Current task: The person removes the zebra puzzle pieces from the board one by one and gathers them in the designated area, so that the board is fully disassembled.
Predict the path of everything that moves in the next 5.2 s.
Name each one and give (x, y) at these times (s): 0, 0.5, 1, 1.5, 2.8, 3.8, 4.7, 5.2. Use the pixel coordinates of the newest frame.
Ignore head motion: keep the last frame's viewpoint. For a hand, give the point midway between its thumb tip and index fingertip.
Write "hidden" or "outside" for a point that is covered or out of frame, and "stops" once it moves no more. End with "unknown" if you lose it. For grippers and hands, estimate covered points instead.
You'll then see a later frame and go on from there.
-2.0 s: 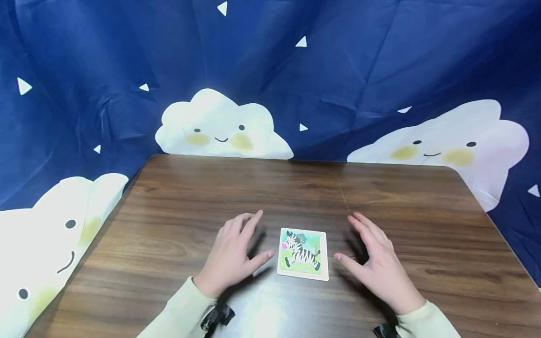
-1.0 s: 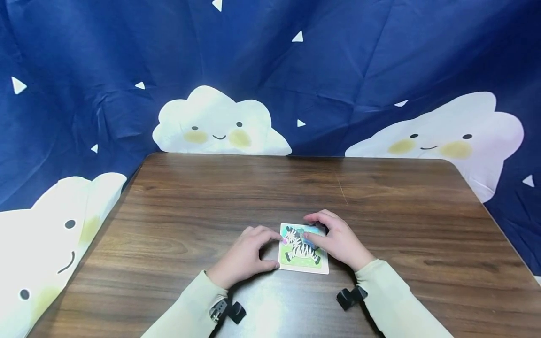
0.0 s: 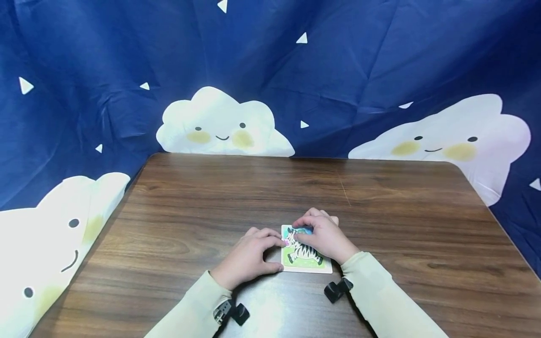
turquoise corner puzzle piece with zebra ears: (291, 233) (291, 233) (291, 233) (291, 233) (292, 233) (305, 222) (341, 213) (358, 209)
right hand: (299, 232) (299, 232) (299, 233) (300, 232) (301, 230) (315, 218) (351, 207) (367, 202)

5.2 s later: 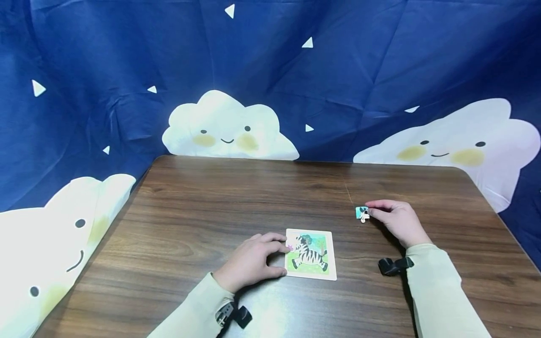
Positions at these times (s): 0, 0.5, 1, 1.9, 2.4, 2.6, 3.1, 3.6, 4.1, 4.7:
right hand: (372, 207) (380, 205) (376, 209) (365, 207) (327, 226) (315, 232) (306, 242) (306, 243) (306, 244) (315, 240)

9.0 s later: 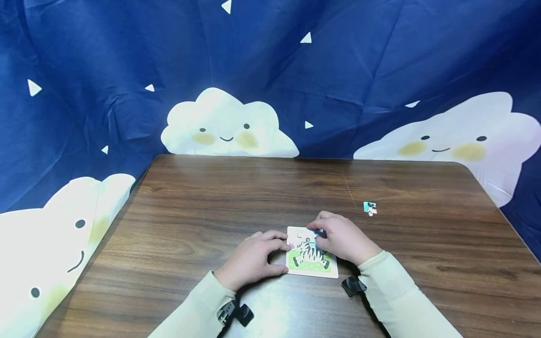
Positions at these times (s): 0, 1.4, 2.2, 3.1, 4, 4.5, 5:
teal edge puzzle piece with dark tree: (309, 235) (343, 214) (380, 208) (392, 209) (398, 210) stops
right hand: (317, 233) (357, 213) (389, 208) (402, 207) (407, 209) (403, 200) (379, 205)

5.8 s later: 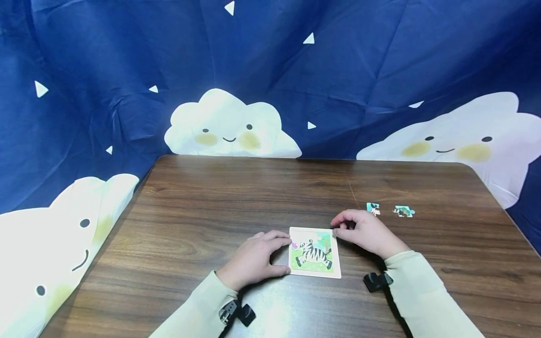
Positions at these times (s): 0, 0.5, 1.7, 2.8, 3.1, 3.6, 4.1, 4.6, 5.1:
green and blue corner puzzle piece: (325, 238) (324, 240) (324, 238) (343, 223) (358, 216) (387, 209) (417, 209) (428, 211) (431, 211)
right hand: (340, 229) (326, 243) (328, 238) (352, 219) (368, 213) (398, 207) (427, 208) (436, 209) (440, 210)

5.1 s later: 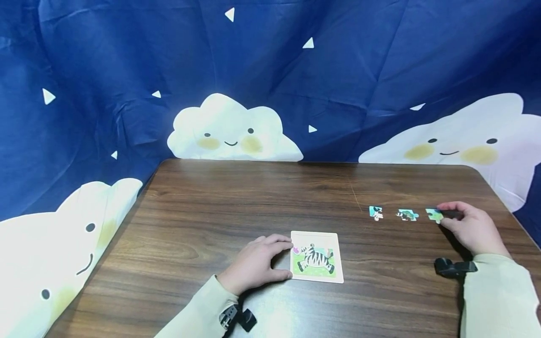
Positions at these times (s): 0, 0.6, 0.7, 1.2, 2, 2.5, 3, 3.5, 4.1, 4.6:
right hand: (444, 213) (442, 209) (433, 208) (389, 208) (331, 234) (314, 251) (311, 254) (313, 251) (314, 248) (316, 244)

